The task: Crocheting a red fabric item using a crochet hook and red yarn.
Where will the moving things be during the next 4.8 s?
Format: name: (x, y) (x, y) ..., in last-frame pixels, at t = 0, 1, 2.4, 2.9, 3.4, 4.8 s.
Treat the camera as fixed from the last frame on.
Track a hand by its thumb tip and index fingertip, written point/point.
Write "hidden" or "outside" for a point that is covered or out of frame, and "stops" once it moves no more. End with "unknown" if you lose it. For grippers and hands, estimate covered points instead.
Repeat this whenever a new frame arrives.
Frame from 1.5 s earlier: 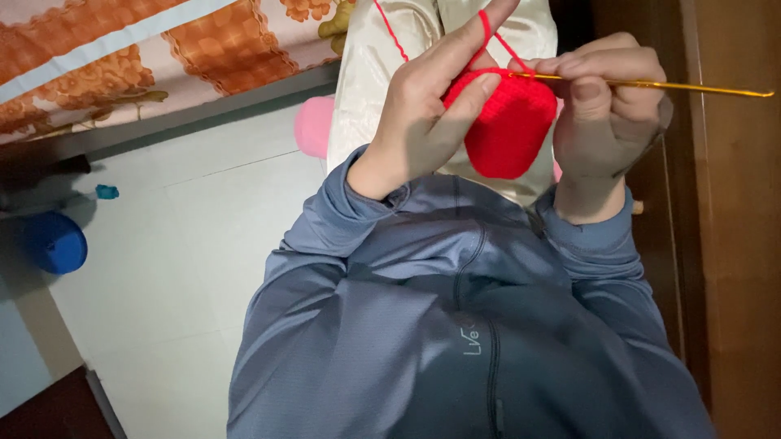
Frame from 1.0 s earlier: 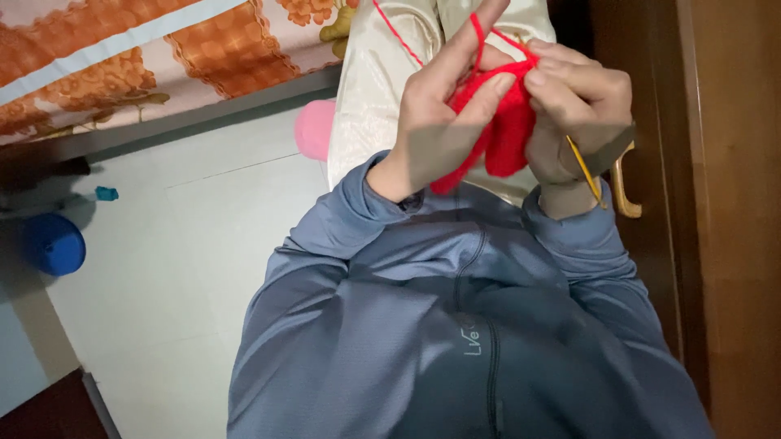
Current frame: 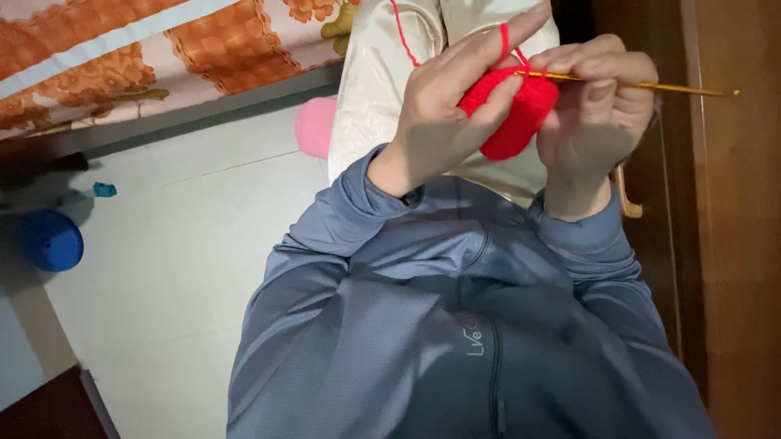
gold crochet hook: (626, 84) (614, 109) (631, 110) (636, 62) (574, 69) (637, 52)
red crocheted piece: (512, 112) (523, 115) (491, 143) (487, 145) (500, 113) (512, 123)
left hand: (512, 69)/(538, 14) (530, 68)/(539, 24) (500, 84)/(526, 9) (501, 93)/(546, 25) (508, 63)/(503, 15) (492, 73)/(485, 1)
right hand: (600, 80)/(584, 72) (580, 77)/(569, 60) (586, 96)/(565, 90) (597, 62)/(586, 65) (547, 64)/(538, 55) (595, 55)/(587, 50)

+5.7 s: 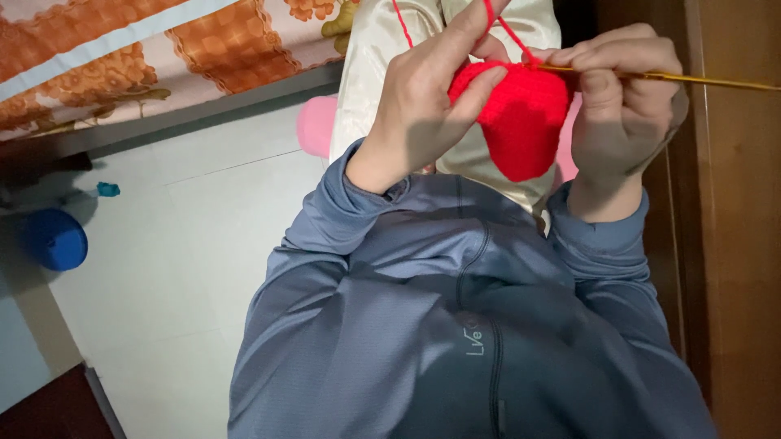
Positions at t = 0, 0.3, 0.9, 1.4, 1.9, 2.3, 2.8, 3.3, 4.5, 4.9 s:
gold crochet hook: (649, 76) (660, 71) (618, 98) (584, 133) (620, 124) (615, 74) (595, 51) (597, 86) (610, 57) (582, 84)
red crocheted piece: (519, 116) (519, 109) (516, 104) (501, 122) (502, 114) (516, 104) (524, 105) (501, 125) (494, 121) (504, 120)
left hand: (496, 64)/(497, 1) (489, 59)/(505, 1) (492, 44)/(527, 12) (511, 66)/outside (491, 51)/outside (507, 48)/(526, 2) (507, 69)/(537, 34) (506, 82)/outside (498, 88)/(527, 16) (513, 83)/(524, 1)
right hand: (596, 58)/(580, 58) (599, 59)/(588, 60) (568, 69)/(553, 66) (566, 101)/(560, 106) (594, 105)/(580, 94) (600, 66)/(591, 56) (585, 45)/(586, 20) (563, 75)/(551, 65) (592, 59)/(577, 55) (549, 79)/(541, 68)

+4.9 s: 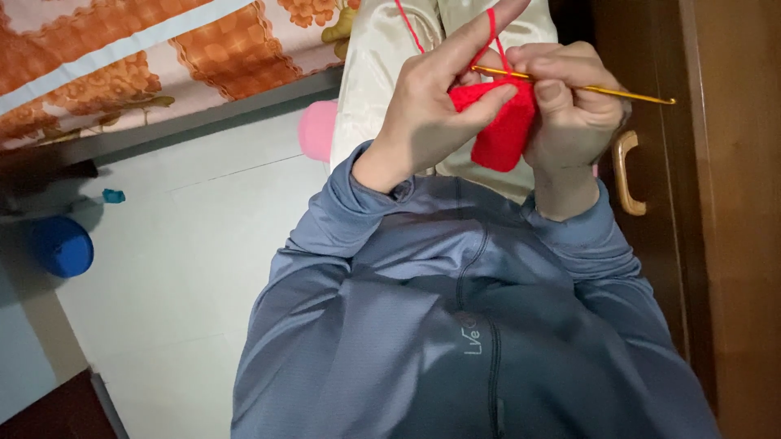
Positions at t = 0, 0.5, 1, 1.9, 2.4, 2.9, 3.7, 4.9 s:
gold crochet hook: (576, 85) (615, 59) (623, 63) (574, 125) (618, 98) (615, 99) (600, 93) (596, 66)
red crocheted piece: (500, 122) (506, 115) (493, 121) (502, 116) (498, 107) (517, 110) (498, 120) (501, 109)
left hand: (509, 85)/(517, 5) (489, 78)/(506, 5) (478, 77)/(495, 4) (509, 72)/outside (490, 57)/(506, 21) (509, 66)/(529, 38) (514, 91)/outside (512, 80)/(538, 21)
right hand: (543, 81)/(535, 70) (588, 56)/(584, 45) (584, 61)/(582, 53) (558, 100)/(550, 104) (601, 86)/(586, 83) (579, 69)/(569, 52) (561, 81)/(556, 73) (578, 67)/(568, 57)

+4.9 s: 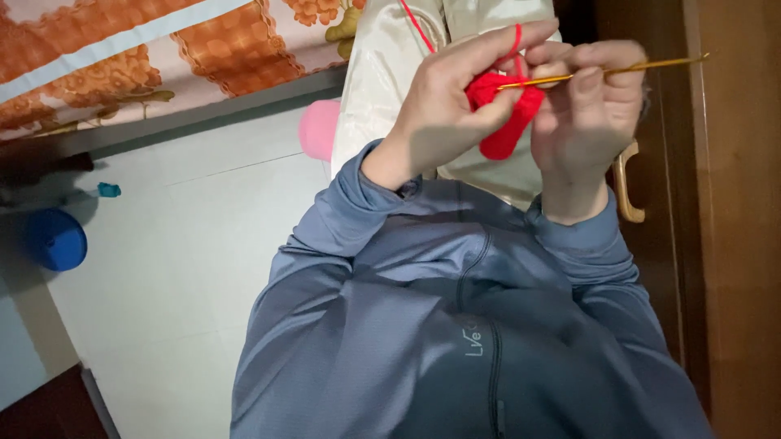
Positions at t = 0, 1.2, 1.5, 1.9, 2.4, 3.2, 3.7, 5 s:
gold crochet hook: (604, 72) (612, 56) (638, 57) (646, 77) (574, 128) (622, 64) (597, 78) (608, 84)
red crocheted piece: (508, 112) (505, 120) (507, 118) (509, 111) (511, 108) (511, 106) (512, 107) (529, 105)
left hand: (519, 84)/(548, 25) (497, 68)/(522, 9) (489, 67)/(527, 12) (494, 65)/(525, 9) (517, 73)/(519, 2) (506, 52)/(528, 17) (504, 64)/(531, 16) (524, 76)/(560, 54)
right hand: (587, 73)/(576, 63) (575, 63)/(563, 58) (590, 63)/(579, 58) (577, 67)/(570, 63) (549, 91)/(550, 82) (598, 58)/(586, 60) (561, 73)/(541, 60) (575, 49)/(564, 36)

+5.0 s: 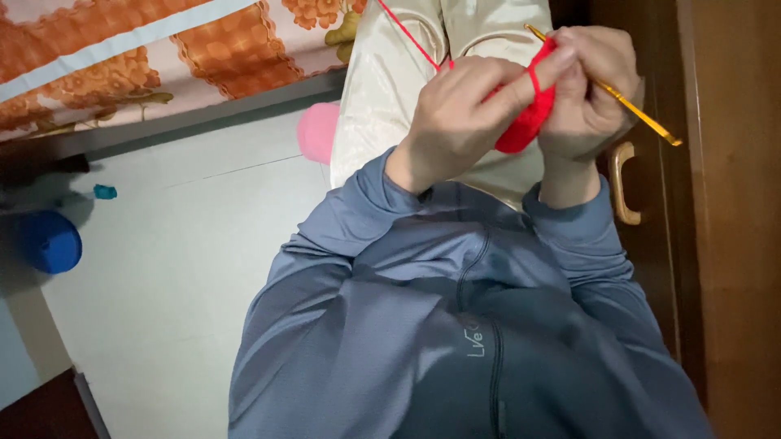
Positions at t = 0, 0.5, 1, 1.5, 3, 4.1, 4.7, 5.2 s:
gold crochet hook: (604, 87) (615, 64) (614, 99) (628, 110) (609, 136) (604, 86) (601, 71) (704, 64)
red crocheted piece: (527, 107) (524, 119) (503, 113) (497, 123) (507, 118) (504, 118) (515, 126) (578, 129)
left hand: (521, 79)/(557, 57) (519, 70)/(515, 1) (509, 79)/outside (496, 90)/(524, 2) (524, 85)/(534, 1) (523, 79)/(532, 5) (486, 48)/outside (444, 31)/(440, 5)
right hand: (572, 52)/(561, 40) (596, 59)/(583, 49) (571, 86)/(557, 72) (580, 99)/(576, 89) (564, 102)/(559, 103) (567, 83)/(562, 72) (562, 73)/(552, 64) (679, 67)/(658, 62)

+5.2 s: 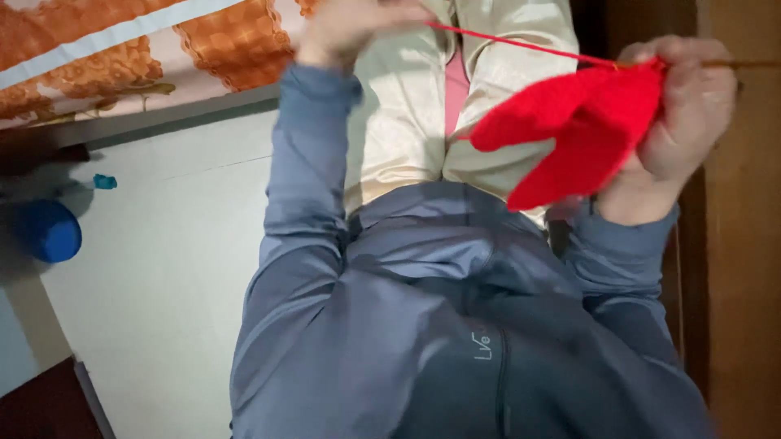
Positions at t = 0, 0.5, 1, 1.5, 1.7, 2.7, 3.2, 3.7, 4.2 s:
gold crochet hook: (705, 63) (679, 213) (654, 197) (596, 129) (583, 143) (657, 62) (638, 54) (635, 48) (648, 44)
red crocheted piece: (580, 128) (567, 220) (565, 224) (532, 182) (528, 191) (562, 131) (545, 115) (530, 124) (519, 113)
left hand: (445, 31)/(441, 5) outside outside outside (547, 136)/(602, 69) (482, 56)/(485, 102) (557, 106)/outside (534, 78)/outside (519, 62)/(518, 3)
right hand: (681, 66)/(659, 62) (669, 228)/(662, 226) (640, 198)/(633, 207) (557, 143)/(547, 133) (537, 163)/(524, 153) (617, 67)/(600, 70) (600, 54)/(578, 53) (612, 52)/(587, 50) (606, 54)/(592, 49)

